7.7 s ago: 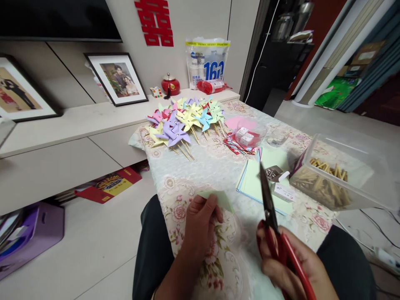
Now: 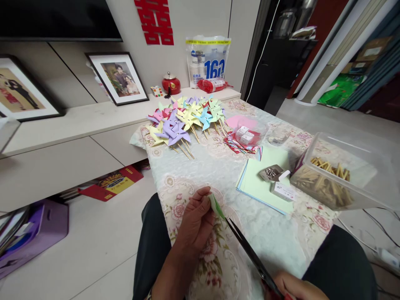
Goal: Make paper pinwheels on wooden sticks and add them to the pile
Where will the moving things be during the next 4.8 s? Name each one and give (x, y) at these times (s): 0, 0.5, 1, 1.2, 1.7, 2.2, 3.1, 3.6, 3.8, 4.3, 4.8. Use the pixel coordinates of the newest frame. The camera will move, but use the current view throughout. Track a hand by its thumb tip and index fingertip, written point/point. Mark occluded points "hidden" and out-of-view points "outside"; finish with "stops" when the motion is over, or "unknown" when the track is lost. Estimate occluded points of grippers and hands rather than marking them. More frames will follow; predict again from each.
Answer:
red-handled scissors: hidden hidden (248, 230) (225, 199) (212, 173) (193, 181) (189, 179) stops
light green paper square: (216, 207) (219, 208) (214, 207) (212, 215) (219, 222) (224, 246) (234, 211) (236, 213) (236, 213) (238, 207) (243, 202)
left hand: (212, 199)/(207, 190) (214, 200)/(209, 191) (212, 199)/(205, 190) (209, 201)/(203, 192) (217, 205)/(211, 201) (235, 260)/(224, 244) (225, 204)/(221, 200) (231, 206)/(226, 203) (231, 206)/(227, 203) (217, 200)/(227, 201) (232, 208)/(233, 204)

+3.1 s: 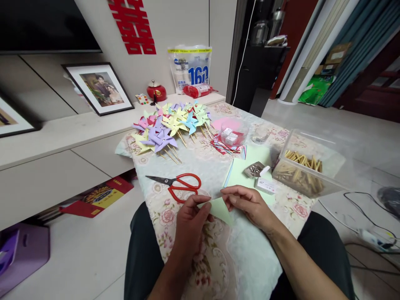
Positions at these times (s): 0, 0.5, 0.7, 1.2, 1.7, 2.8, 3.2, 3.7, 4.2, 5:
light green paper square: (219, 209) (221, 211) (221, 211) (222, 205) (226, 199) (225, 194) (224, 195) (224, 196) (224, 199) (220, 160)
left hand: (211, 203)/(207, 201) (216, 205)/(212, 202) (216, 205)/(212, 203) (201, 201)/(213, 200) (215, 206)/(218, 203) (227, 215)/(224, 204) (222, 212)/(224, 206) (221, 210)/(225, 207) (227, 207)/(223, 198) (220, 164)/(220, 164)
right hand: (229, 198)/(221, 192) (226, 203)/(220, 197) (226, 204)/(219, 198) (226, 200)/(230, 207) (229, 194)/(234, 202) (229, 193)/(231, 198) (228, 194)/(230, 199) (230, 195)/(229, 199) (227, 202)/(221, 197) (223, 156)/(223, 151)

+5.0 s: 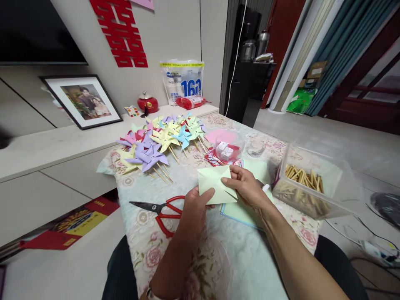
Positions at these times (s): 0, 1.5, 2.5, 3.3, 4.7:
light green paper square: (216, 183) (214, 186) (223, 183) (202, 187) (201, 190)
left hand: (217, 189)/(216, 187) (218, 189)/(215, 178) (211, 194)/(201, 192) (207, 191)/(201, 182) (205, 192)/(198, 180)
right hand: (220, 180)/(220, 172) (217, 188)/(219, 179) (227, 181)/(230, 167) (208, 208)/(203, 185) (218, 199)/(206, 200)

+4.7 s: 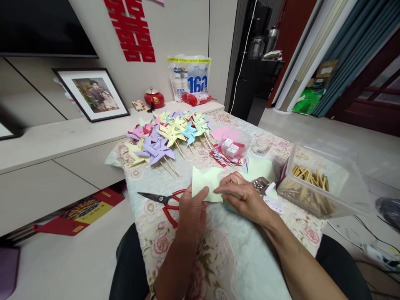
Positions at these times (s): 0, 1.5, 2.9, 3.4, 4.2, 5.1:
light green paper square: (208, 183) (210, 181) (213, 183) (213, 183) (225, 193) (224, 190)
left hand: (212, 186)/(204, 174) (216, 185)/(214, 180) (218, 187)/(212, 180) (220, 187)/(213, 182) (225, 195)/(218, 188) (228, 194)/(225, 183)
right hand: (224, 193)/(213, 193) (220, 200)/(217, 202) (223, 191)/(225, 197) (223, 190)/(224, 196) (234, 181)/(229, 165) (227, 192)/(227, 164)

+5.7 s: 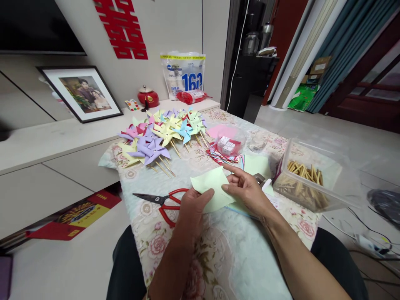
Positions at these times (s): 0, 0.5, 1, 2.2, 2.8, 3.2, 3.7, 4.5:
left hand: (218, 190)/(217, 181) (211, 186)/(210, 189) (214, 187)/(212, 179) (218, 191)/(216, 187) (218, 191)/(215, 190) (219, 191)/(216, 187) (220, 192)/(218, 189) (222, 194)/(220, 191)
right hand: (222, 187)/(220, 165) (222, 190)/(216, 180) (219, 194)/(217, 195) (223, 194)/(222, 198) stops

